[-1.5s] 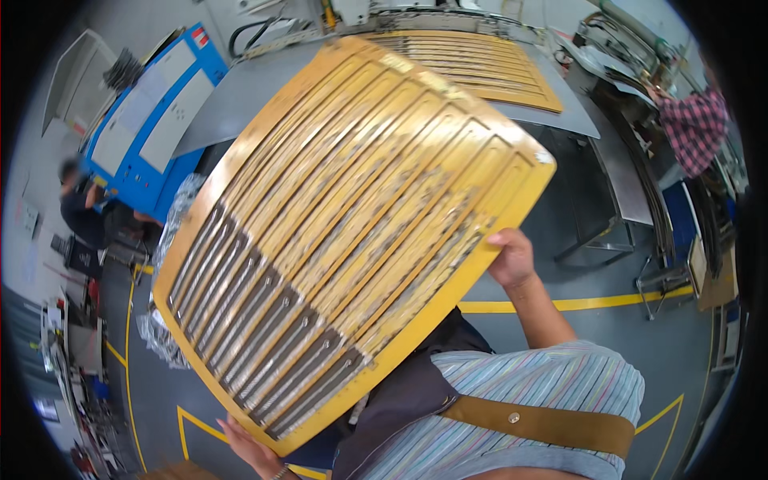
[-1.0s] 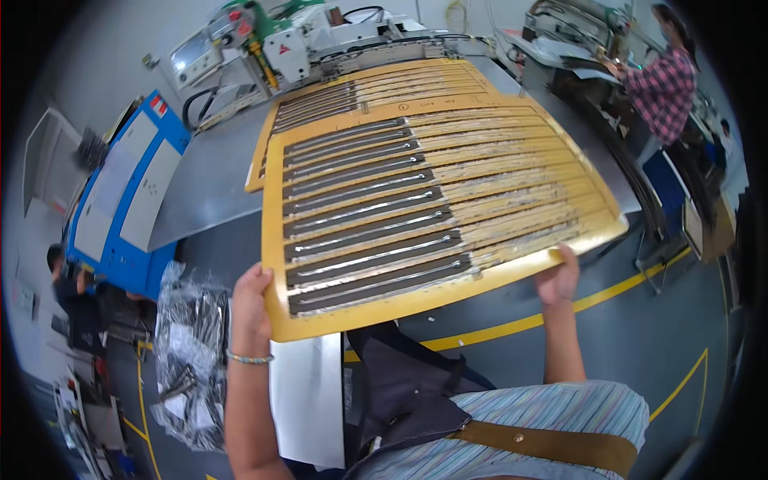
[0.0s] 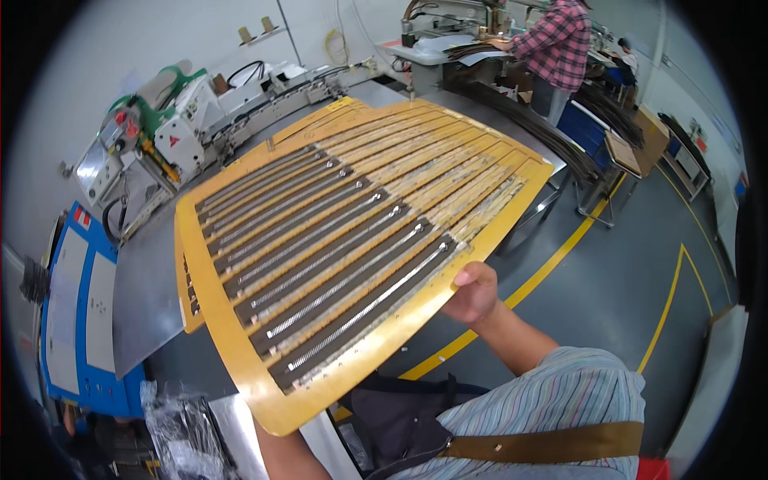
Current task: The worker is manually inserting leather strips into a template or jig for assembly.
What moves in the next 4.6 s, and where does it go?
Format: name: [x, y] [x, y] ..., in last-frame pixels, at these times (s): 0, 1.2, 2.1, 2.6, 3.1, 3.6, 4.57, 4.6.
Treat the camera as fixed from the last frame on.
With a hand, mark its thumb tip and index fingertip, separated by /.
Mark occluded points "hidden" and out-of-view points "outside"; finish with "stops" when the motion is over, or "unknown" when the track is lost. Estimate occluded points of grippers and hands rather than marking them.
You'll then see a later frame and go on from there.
yellow slotted template: [366, 216] [304, 293] [318, 240] [303, 208] [281, 182] [273, 183] [261, 286] [261, 286]
yellow slotted template: [276, 142] [341, 454] [309, 437] [309, 437] [309, 437] [306, 442] [321, 462] [322, 462]
left hand: [263, 282]/[276, 266] outside [291, 403]/[256, 382] [276, 325]/[235, 301] [238, 267]/[215, 254] [303, 436]/[275, 432] outside outside
right hand: [466, 280]/[419, 238] [447, 279]/[394, 236] [343, 375]/[322, 361] [417, 182]/[417, 152] [373, 175]/[363, 136] [370, 180]/[356, 143] [321, 412]/[300, 399] [315, 405]/[295, 391]

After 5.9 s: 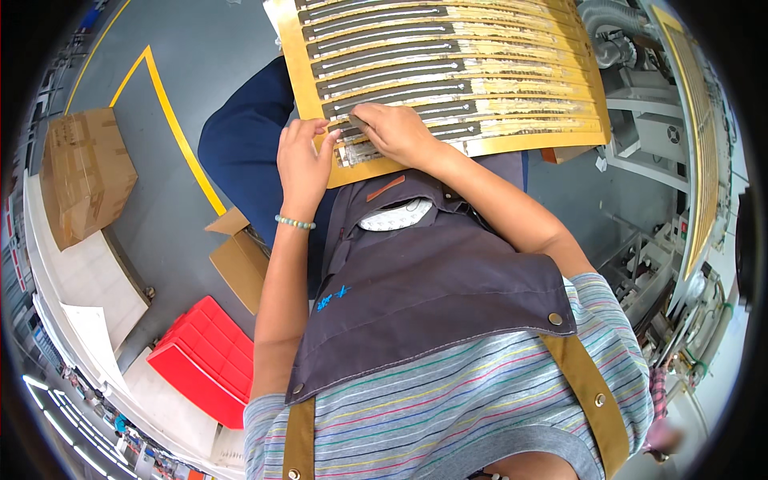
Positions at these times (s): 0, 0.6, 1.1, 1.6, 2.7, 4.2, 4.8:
bunch of dark zipper strips: [390, 72] [396, 88] [391, 78] [371, 68] [369, 31] outside [182, 223]
left hand: [334, 133]/[327, 130] [329, 115]/[320, 114] [332, 92]/[333, 95] [328, 73]/[327, 77] [325, 33]/[320, 36] [347, 0]/[350, 10] [170, 214]/[172, 208]
right hand: [363, 132]/[361, 123] [348, 101]/[344, 89] [343, 106]/[343, 90] [339, 85]/[340, 71] [340, 37]/[344, 31] outside [239, 8]/outside

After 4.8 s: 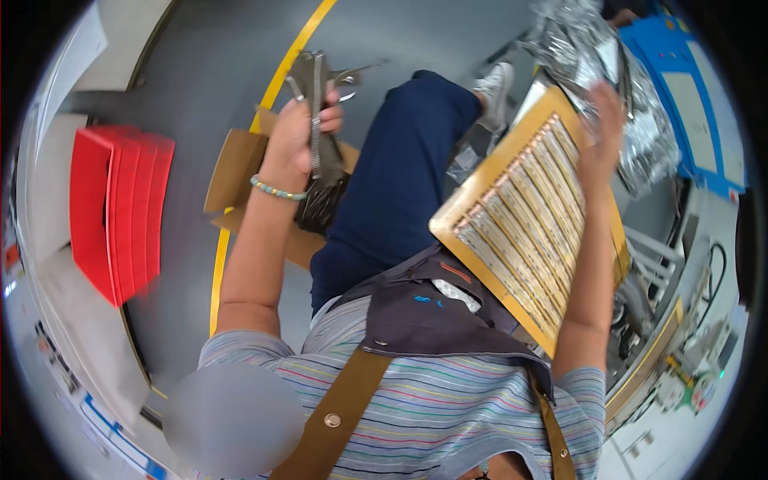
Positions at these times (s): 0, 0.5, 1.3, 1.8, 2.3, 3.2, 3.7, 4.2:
bunch of dark zipper strips: [316, 108] [293, 237] hidden hidden hidden hidden hidden hidden
bundle of olive zipper strips: [631, 82] [624, 73] [628, 81] [640, 88] [615, 74] [606, 98] [620, 83] [628, 90]
clear plastic bag of strips: [584, 65] [584, 65] [584, 65] [615, 63] [613, 57] [602, 74] [610, 55] [607, 44]
left hand: [322, 89]/[330, 87] [298, 226]/[299, 230] [327, 81]/[329, 74] [604, 70]/[603, 66] [575, 32]/[585, 30] [580, 52]/[580, 37] [594, 49]/[576, 32] [587, 51]/[571, 28]
right hand: [575, 113]/[589, 87] [616, 90]/[629, 84] [626, 90]/[619, 84] [628, 105]/[628, 114] [587, 48]/[582, 45] [574, 69]/[568, 76] [588, 56]/[588, 59] [618, 75]/[611, 75]

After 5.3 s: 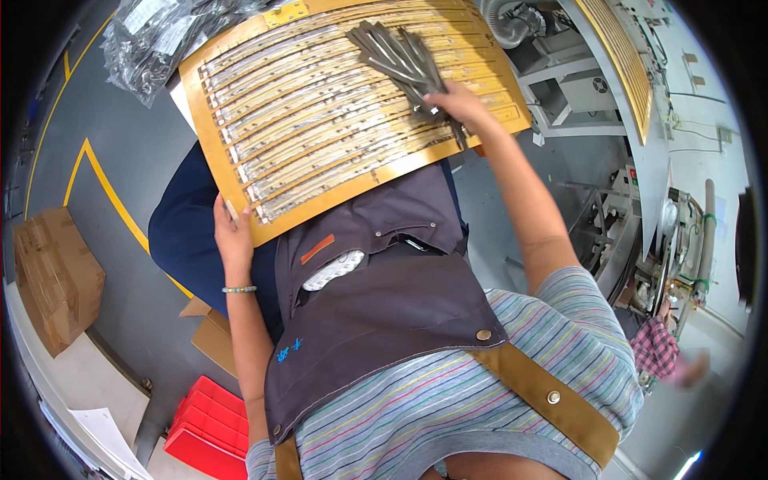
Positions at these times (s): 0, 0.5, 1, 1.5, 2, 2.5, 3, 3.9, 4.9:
bundle of olive zipper strips: [406, 70] [427, 84] stops
olive zipper strip: hidden hidden hidden [404, 73] [418, 103] [336, 231] [315, 194] [317, 183] [322, 181]
olive zipper strip: hidden [455, 90] [479, 45] hidden hidden hidden hidden hidden hidden
left hand: [246, 206]/[224, 192] [225, 204]/[203, 192] [214, 212]/[197, 198] [551, 426]/[555, 408] [365, 225]/[365, 193] [313, 246]/[310, 239] [262, 220]/[259, 215] [264, 208]/[240, 199] [264, 201]/[227, 194]
right hand: [425, 99]/[431, 92] [455, 97]/[456, 99] [473, 30]/[466, 31] [429, 87]/[436, 80] [442, 125]/[449, 120] [369, 229]/[361, 215] [371, 174]/[377, 176] [368, 159]/[376, 159] [369, 158]/[377, 155]

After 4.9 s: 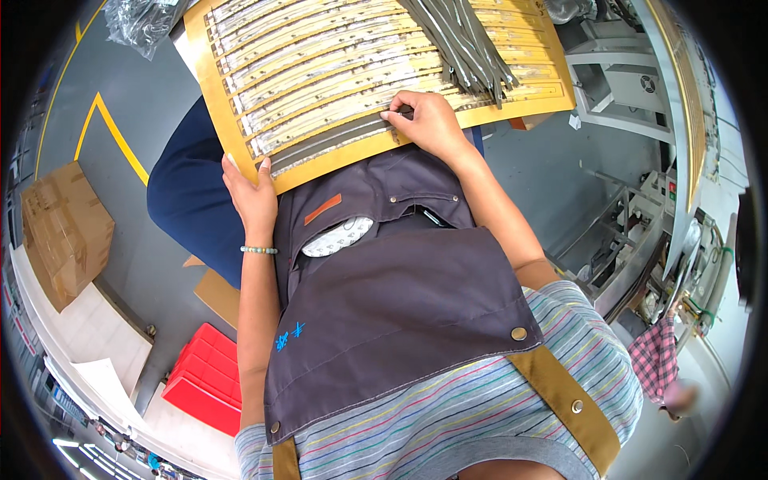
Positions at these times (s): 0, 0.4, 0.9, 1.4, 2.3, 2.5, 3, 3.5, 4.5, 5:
olive zipper strip: [332, 139] [332, 140] [352, 129] [327, 141] [328, 141] [328, 140] [332, 138] [329, 139] [306, 147] [306, 147]
olive zipper strip: hidden hidden hidden hidden hidden hidden hidden hidden [373, 134] [339, 150]
left hand: [267, 160]/[227, 152] [266, 161]/[227, 153] [299, 147]/[287, 117] [378, 142]/[392, 122] [384, 141]/[399, 121] [394, 141]/[407, 117] [374, 136]/[384, 115] [379, 137]/[388, 118] [365, 149]/[379, 149] [285, 180]/[285, 179]
right hand: [387, 116]/[397, 114] [386, 116]/[397, 114] [406, 110]/[414, 108] [403, 109]/[411, 110] [410, 112]/[414, 106] [429, 101]/[433, 98] [460, 77]/[457, 75] [475, 75]/[470, 67] [388, 107]/[375, 84] [398, 129]/[398, 132]

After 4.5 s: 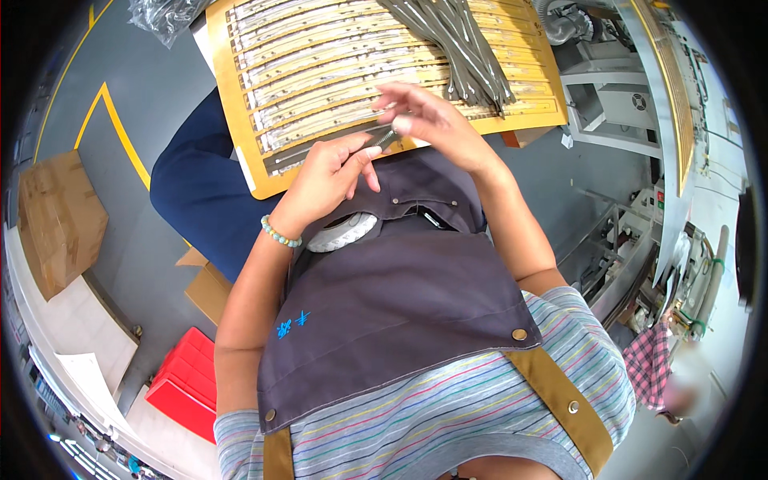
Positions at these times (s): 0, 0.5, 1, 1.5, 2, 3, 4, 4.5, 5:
olive zipper strip: [384, 136] [346, 152] [329, 121] [328, 121] [324, 124] [323, 124] [329, 122] [330, 121] [323, 121]
left hand: [376, 149]/[388, 151] [291, 179]/[291, 178] [263, 144]/[257, 138] [266, 141]/[259, 136] [259, 141]/[255, 139] [251, 138]/[239, 140] [270, 136]/[245, 145] [272, 133]/[245, 142] [364, 136]/[369, 115]
right hand: [400, 110]/[388, 89] [403, 136]/[403, 139] [391, 104]/[395, 106] [384, 103]/[390, 107] [384, 106]/[391, 111] [382, 105]/[393, 105] [382, 103]/[392, 101] [382, 101]/[392, 99] [387, 99]/[399, 95]

